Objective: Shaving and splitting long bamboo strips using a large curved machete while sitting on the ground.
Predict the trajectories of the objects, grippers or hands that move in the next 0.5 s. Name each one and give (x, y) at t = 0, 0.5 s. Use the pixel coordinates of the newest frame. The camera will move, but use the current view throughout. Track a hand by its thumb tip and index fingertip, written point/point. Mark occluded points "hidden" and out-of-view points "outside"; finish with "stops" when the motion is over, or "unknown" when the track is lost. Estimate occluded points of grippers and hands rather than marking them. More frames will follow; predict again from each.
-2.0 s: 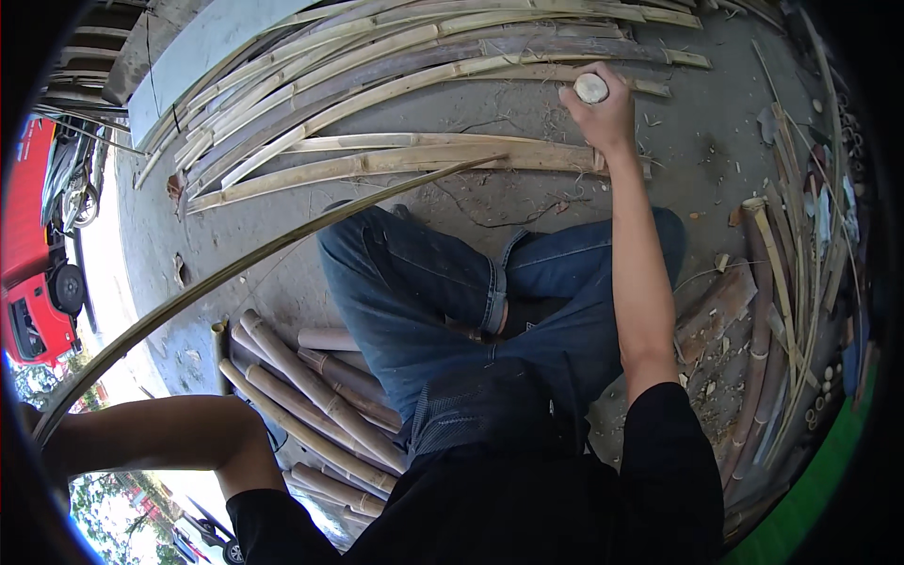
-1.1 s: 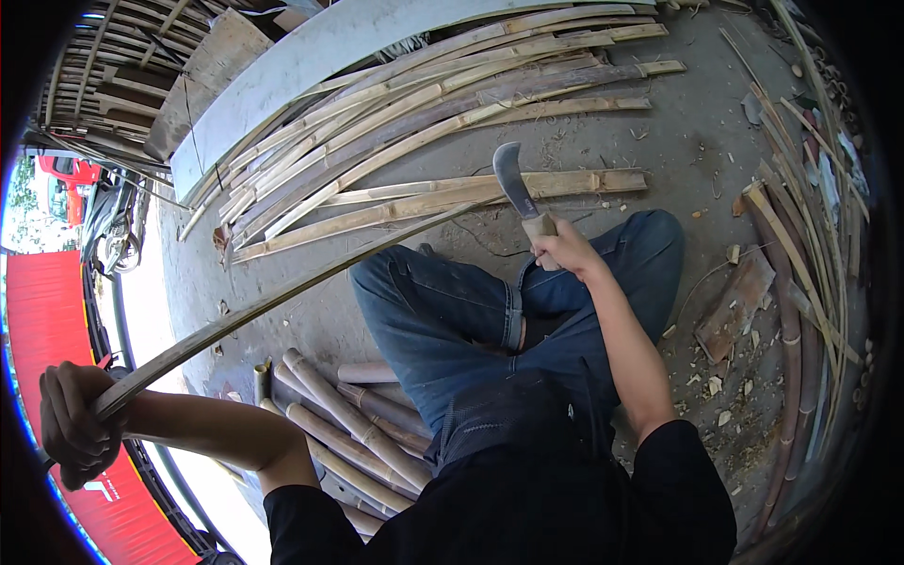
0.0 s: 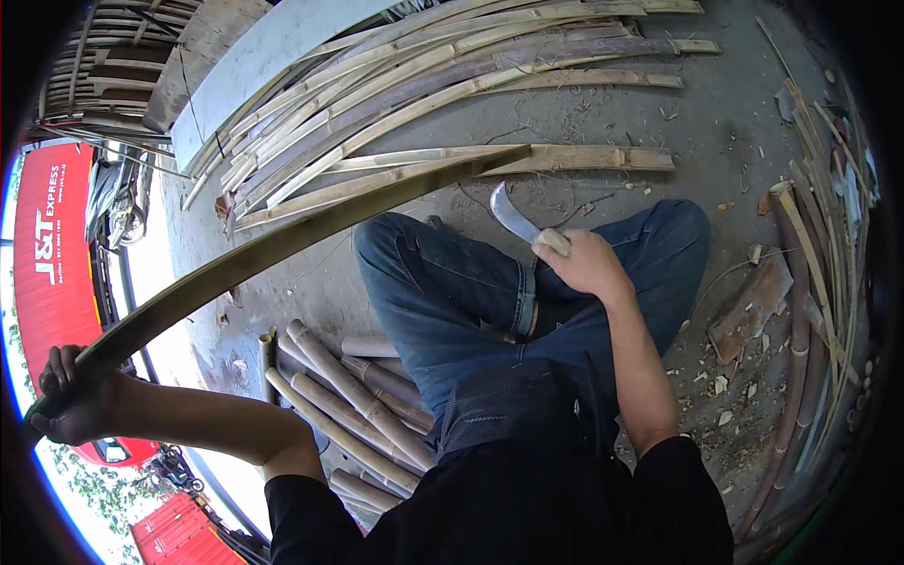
long split bamboo strip: (247, 258) (175, 269)
curved machete with wooden handle: (528, 230) (555, 195)
right hand: (538, 250)/(560, 248) (545, 238)/(568, 209)

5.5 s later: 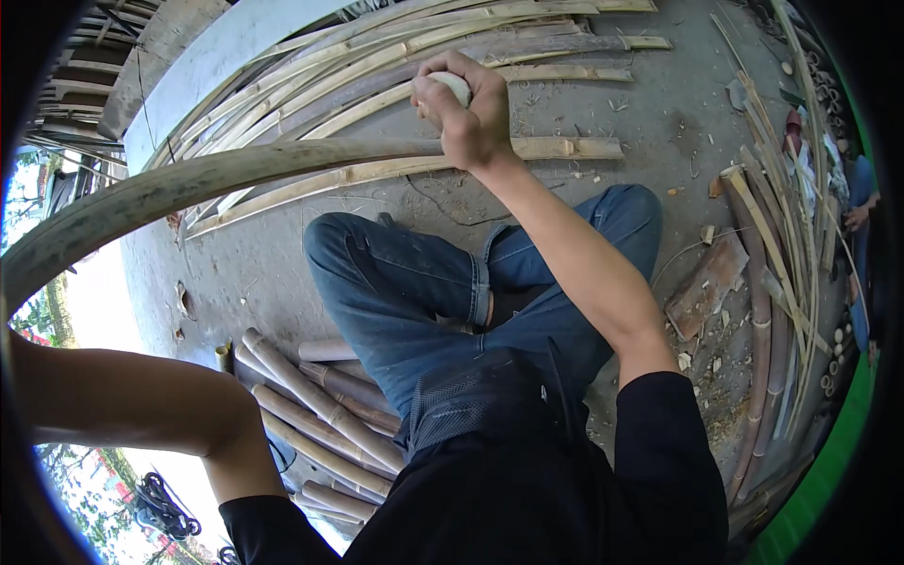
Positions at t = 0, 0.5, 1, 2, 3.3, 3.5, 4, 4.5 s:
long split bamboo strip: hidden hidden (217, 141) (236, 245) (257, 244) (275, 243) (268, 247) (223, 257)
curved machete with wooden handle: (446, 93) (450, 107) (564, 109) (540, 159) (487, 160) (533, 139) (505, 135) (479, 134)
right hand: (451, 64)/(440, 73) (486, 17)/(460, 30) (622, 74)/(608, 67) (532, 202)/(531, 182) (516, 196)/(529, 149) (540, 180)/(545, 148) (539, 182)/(539, 155) (473, 192)/(491, 161)

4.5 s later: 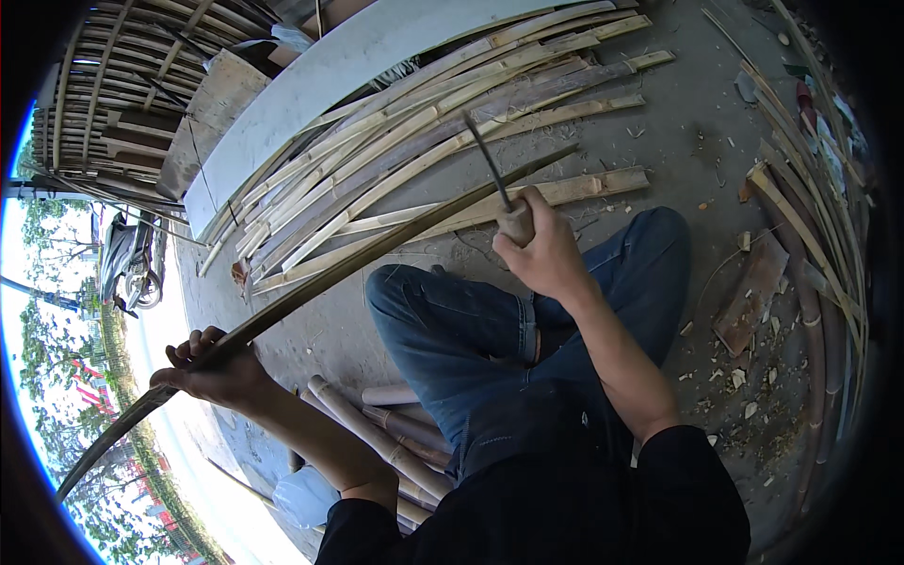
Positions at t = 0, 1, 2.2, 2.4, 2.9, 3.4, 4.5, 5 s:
long split bamboo strip: (290, 302) (345, 326) (349, 319) (340, 321) (345, 317) (336, 308) (371, 328) (369, 337)
curved machete with wooden handle: (499, 185) (546, 190) (588, 189) (422, 285) (454, 261) (470, 220) (527, 195) (475, 264)
left hand: (150, 379)/(183, 360) (201, 408)/(242, 426) (199, 412)/(236, 427) (197, 418)/(232, 432) (198, 411)/(234, 430) (187, 385)/(222, 408) (251, 382)/(281, 400) (250, 400)/(289, 418)
right hand: (500, 237)/(513, 207) (550, 232)/(560, 215) (581, 209)/(592, 206) (480, 294)/(482, 273) (497, 283)/(501, 263) (490, 258)/(500, 242) (537, 238)/(544, 226) (519, 281)/(525, 259)

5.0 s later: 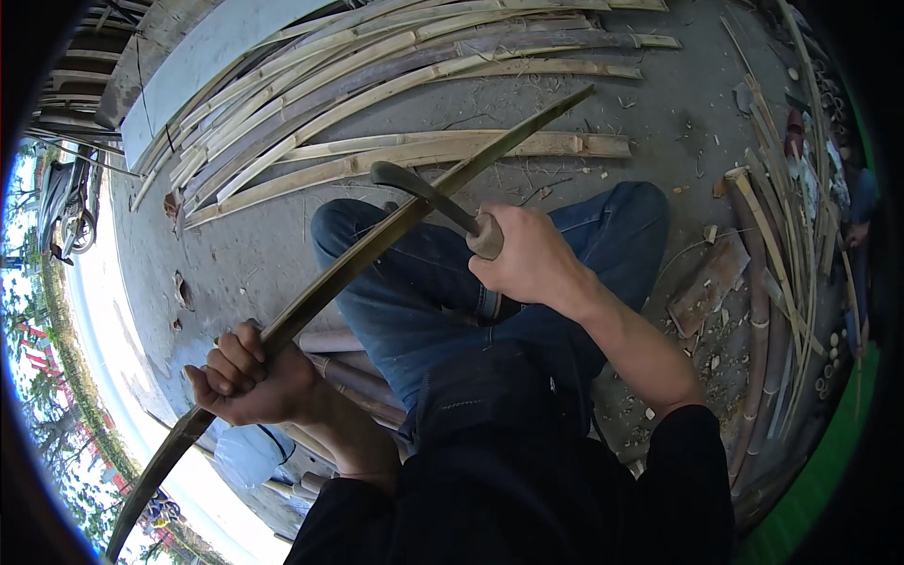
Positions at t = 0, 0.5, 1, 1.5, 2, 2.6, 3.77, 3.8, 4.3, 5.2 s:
long split bamboo strip: (325, 288) (340, 309) (341, 314) (335, 297) (311, 308) (307, 300) (303, 267) (303, 268) (296, 278) (316, 280)
curved machete with wooden handle: (449, 209) (488, 193) (514, 164) (527, 145) (573, 129) (461, 219) (477, 167) (504, 155) (455, 182) (434, 209)
left hand: (187, 373)/(233, 393) (191, 409)/(249, 421) (201, 413)/(255, 422) (199, 399)/(245, 411) (194, 394)/(240, 403) (184, 389)/(233, 399) (179, 332)/(210, 349) (180, 328)/(212, 347) (181, 333)/(211, 348) (230, 312)/(264, 318)
right hand: (499, 235)/(506, 211) (526, 238)/(531, 219) (533, 224)/(541, 209) (525, 217)/(533, 209) (580, 175)/(585, 159) (488, 216)/(488, 241) (472, 194)/(469, 218) (491, 177)/(487, 201) (485, 182)/(475, 210) (440, 223)/(436, 255)

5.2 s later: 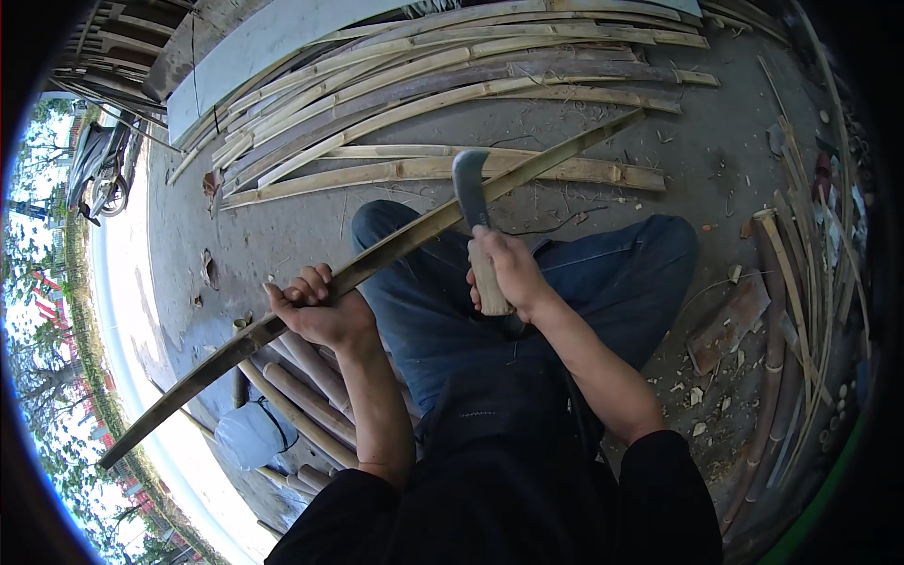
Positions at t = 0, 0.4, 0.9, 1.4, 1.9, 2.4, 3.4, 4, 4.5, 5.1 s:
long split bamboo strip: (353, 273) (367, 267) (379, 264) (390, 253) (390, 262) (356, 260) (338, 275) (346, 279) (340, 276) (331, 286)
curved machete with wooden handle: (476, 219) (582, 152) (552, 153) (559, 164) (679, 152) (567, 149) (530, 172) (599, 165) (562, 171) (555, 165)
left hand: (262, 291)/(296, 301) (258, 294)/(293, 311) (253, 306)/(285, 329) (248, 309)/(281, 333) (262, 306)/(294, 327) (184, 350)/(213, 373) (171, 358)/(192, 381) (172, 372)/(198, 394) (171, 364)/(195, 386) (172, 373)/(197, 394)
right hand: (480, 233)/(473, 263) (565, 188)/(585, 177) (599, 180)/(595, 163) (607, 183)/(606, 164) (662, 133)/(662, 128) (583, 182)/(597, 156) (546, 206)/(560, 179) (603, 194)/(612, 185) (556, 182)/(556, 183) (539, 195)/(548, 187)

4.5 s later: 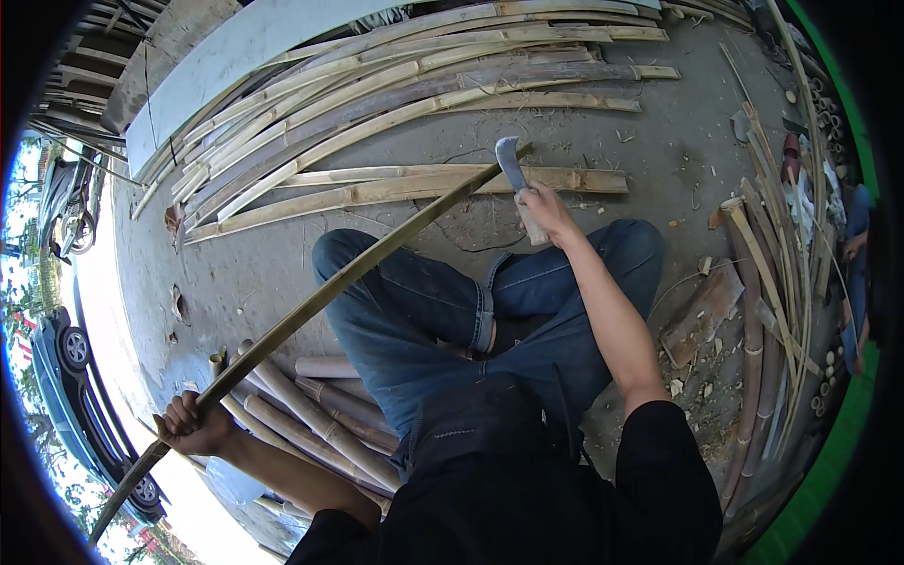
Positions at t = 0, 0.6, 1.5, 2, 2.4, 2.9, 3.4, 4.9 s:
long split bamboo strip: (304, 312) (296, 323) (292, 321) (290, 335) (294, 329) (291, 330) (292, 327) (312, 305)
curved machete with wooden handle: (518, 184) (511, 177) (489, 205) (494, 217) (511, 203) (516, 194) (511, 206) (452, 239)
left hand: (154, 417)/(180, 436) (156, 426)/(183, 444) (145, 446)/(173, 459) (160, 467)/(182, 471) (156, 465)/(178, 467) (160, 466)/(178, 464) (148, 475)/(167, 473) (177, 394)/(195, 410)
right hand: (513, 196)/(513, 196) (496, 209)/(505, 200) (499, 231)/(504, 226) (502, 237)/(511, 237) (503, 241)/(506, 228) (509, 228)/(515, 221) (503, 247)/(510, 246) (466, 247)/(476, 238)

